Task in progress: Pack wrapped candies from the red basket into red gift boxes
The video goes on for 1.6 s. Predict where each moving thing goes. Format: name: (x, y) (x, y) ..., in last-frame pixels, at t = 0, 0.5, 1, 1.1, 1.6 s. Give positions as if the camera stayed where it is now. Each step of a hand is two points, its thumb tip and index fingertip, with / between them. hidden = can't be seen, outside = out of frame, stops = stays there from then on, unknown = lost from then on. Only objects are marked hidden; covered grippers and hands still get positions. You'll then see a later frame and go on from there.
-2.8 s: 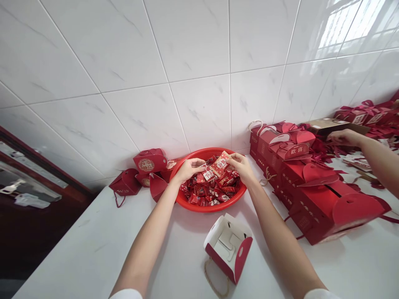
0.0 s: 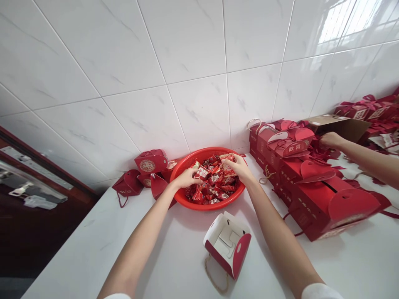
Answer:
dark red wrapped candy: hidden hidden hidden (210, 191) (209, 167)
left hand: (204, 184)/(201, 180) (199, 170)/(197, 159) (210, 201)/(215, 193) (210, 201)/(215, 192) (212, 176)/(211, 165)

